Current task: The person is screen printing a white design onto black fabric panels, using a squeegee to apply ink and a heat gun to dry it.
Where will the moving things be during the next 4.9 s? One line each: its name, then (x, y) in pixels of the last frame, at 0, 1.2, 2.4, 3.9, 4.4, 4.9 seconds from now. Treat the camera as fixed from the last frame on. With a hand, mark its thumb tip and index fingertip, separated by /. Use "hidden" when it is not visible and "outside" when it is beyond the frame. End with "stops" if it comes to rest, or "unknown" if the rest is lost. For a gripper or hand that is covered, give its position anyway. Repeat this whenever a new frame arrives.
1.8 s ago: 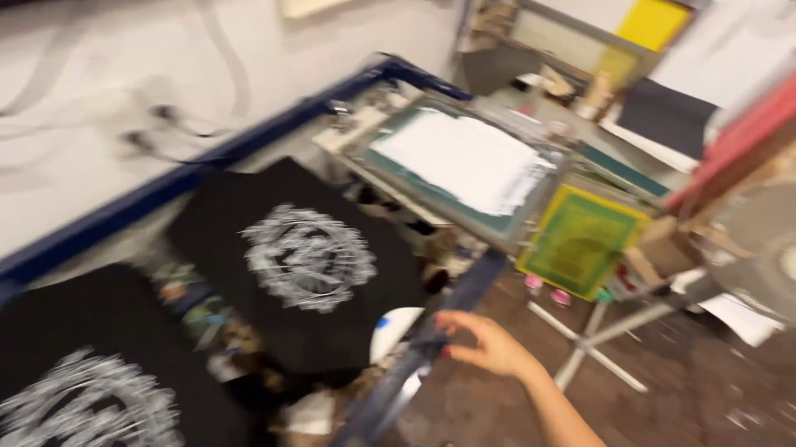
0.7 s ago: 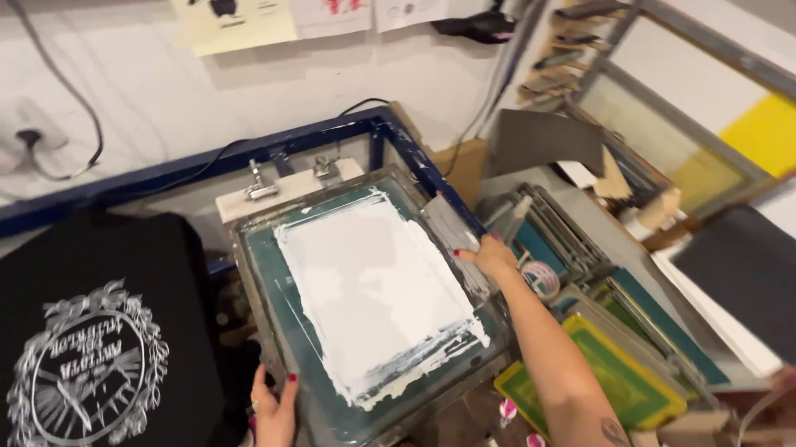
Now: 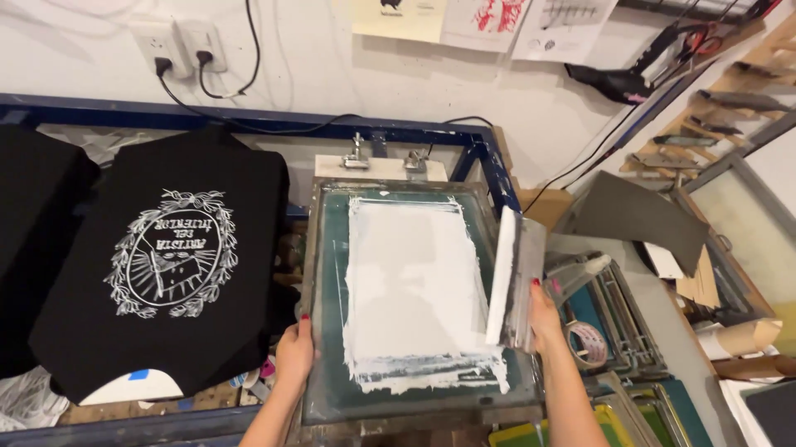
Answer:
green mesh printing screen with white ink: (417, 296) outside (7, 240) outside stops
metal-handled squeegee: (519, 278) (166, 210) (188, 247) (85, 155) (90, 174) (83, 172)
left hand: (302, 320)/(312, 329) outside outside unknown
right hand: (534, 282)/(520, 293) (182, 232)/(174, 247) (192, 267)/(214, 268) (80, 159)/(95, 145) (94, 182)/(106, 171) (68, 177)/(117, 172)

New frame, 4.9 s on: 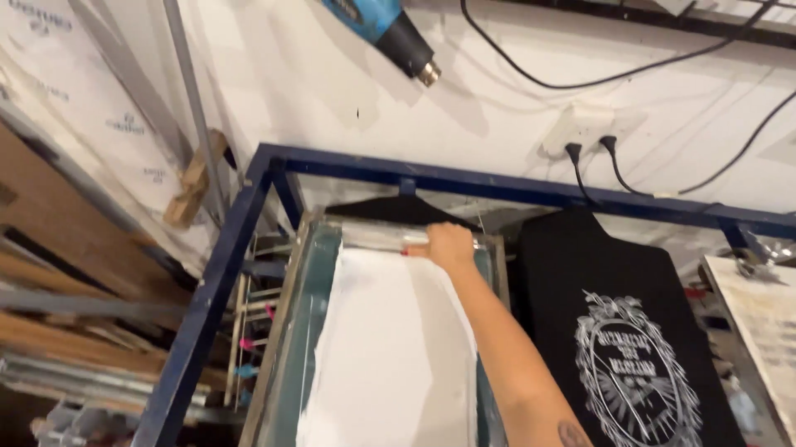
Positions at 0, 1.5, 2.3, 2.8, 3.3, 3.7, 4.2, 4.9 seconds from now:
green mesh printing screen with white ink: (386, 358) (386, 358) (386, 358) (386, 358) (407, 366) (466, 384) (542, 431) (584, 410)
metal-handled squeegee: (410, 241) (406, 414) (403, 418) (544, 383) (560, 388) (673, 421) (715, 425) (593, 264)
left hand: (381, 440)/(380, 421) (352, 409)/(345, 418) (359, 441)/(356, 421) (263, 392)/(249, 379) (239, 400)/(259, 428) outside/(286, 431) outside outside
right hand: (404, 248)/(434, 241) (392, 424)/(434, 415) outside/(442, 423) (555, 393)/(547, 402) (581, 405)/(556, 406) outside/(657, 444) (753, 445)/(715, 443) (609, 275)/(623, 270)

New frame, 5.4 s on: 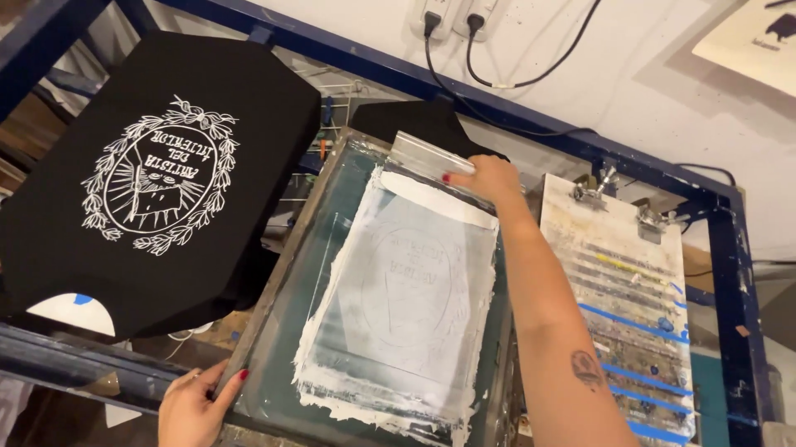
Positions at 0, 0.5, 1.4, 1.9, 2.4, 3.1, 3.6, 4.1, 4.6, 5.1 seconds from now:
green mesh printing screen with white ink: (392, 298) (394, 301) (370, 365) (397, 350) (407, 268) (403, 272) (393, 271) (400, 266) (402, 261) (412, 248)
metal-handled squeegee: (448, 165) (422, 248) outside outside (553, 421) (497, 417) (485, 387) (531, 264) (450, 140) (474, 101)
left hand: (241, 375)/(231, 365) (230, 387)/(222, 379) outside (214, 425)/(224, 412) (225, 332)/(238, 325) (186, 346)/(206, 332) (232, 318)/(240, 311) outside/(321, 435) (351, 367)/(349, 362) unknown
right hand: (447, 179)/(474, 179) (413, 260)/(451, 258) outside outside outside/(541, 417) outside/(495, 417) (495, 404)/(487, 397) (533, 287)/(536, 275) (449, 152)/(464, 143) (462, 115)/(487, 116)

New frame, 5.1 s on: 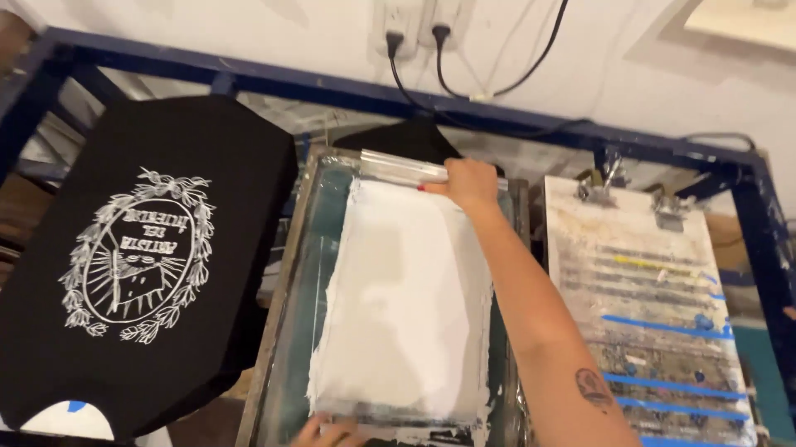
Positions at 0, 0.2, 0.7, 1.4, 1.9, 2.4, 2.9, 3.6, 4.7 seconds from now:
green mesh printing screen with white ink: (404, 307) (408, 299) (408, 299) (408, 299) (408, 299) (402, 331) (403, 339) (490, 381) (444, 405)
metal-handled squeegee: (432, 171) (432, 162) (434, 161) (430, 312) outside outside outside outside (463, 364)
right hand: (420, 191)/(450, 184) (422, 177)/(453, 164) (421, 170)/(451, 158) (411, 324)/(447, 306) outside outside outside outside (464, 383)/(492, 372)

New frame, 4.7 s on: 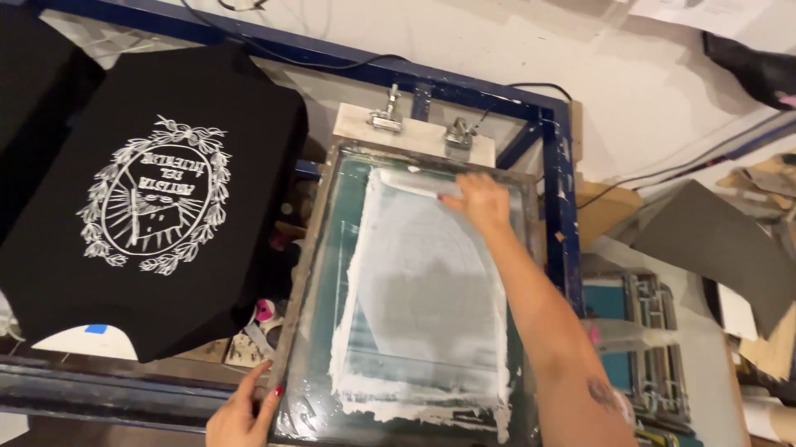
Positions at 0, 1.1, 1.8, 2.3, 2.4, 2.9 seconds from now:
green mesh printing screen with white ink: (423, 294) (435, 281) (427, 284) (427, 285) (428, 286) (436, 293)
metal-handled squeegee: (442, 189) (439, 296) (517, 306) (545, 317) (544, 319) (555, 321)
left hand: (276, 391)/(268, 363) (286, 376)/(281, 353) (283, 375)/(281, 347) (284, 361)/(281, 335) (286, 355)/(283, 326) (301, 359)/(296, 326)
right hand: (442, 204)/(464, 194) (423, 312)/(462, 300) (523, 327)/(538, 328) (543, 311)/(572, 314) (543, 316)/(573, 317) (556, 326)/(579, 331)

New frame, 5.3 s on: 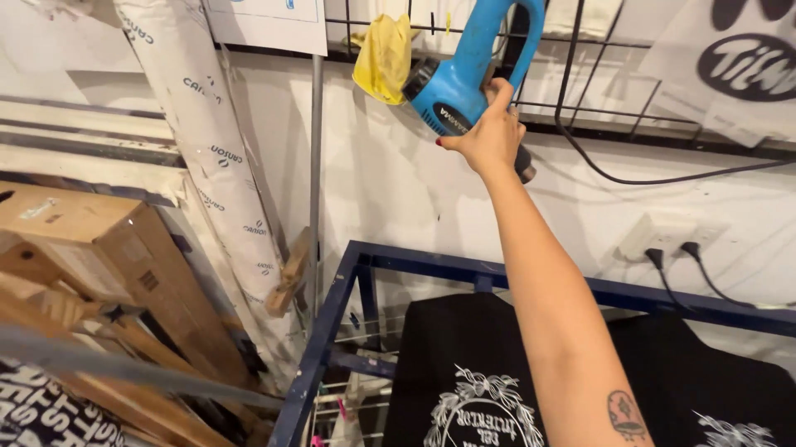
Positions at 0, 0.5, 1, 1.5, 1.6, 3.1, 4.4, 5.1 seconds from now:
blue heat gun: (463, 99) (501, 249) (489, 306) (499, 309) (494, 311) (524, 323) (571, 386) (597, 425)
right hand: (437, 140)/(490, 88) (472, 307)/(511, 231) (462, 342)/(499, 298) (467, 341)/(508, 294) (470, 351)/(490, 307) (495, 357)/(537, 311) (548, 431)/(552, 382) outside/(598, 395)

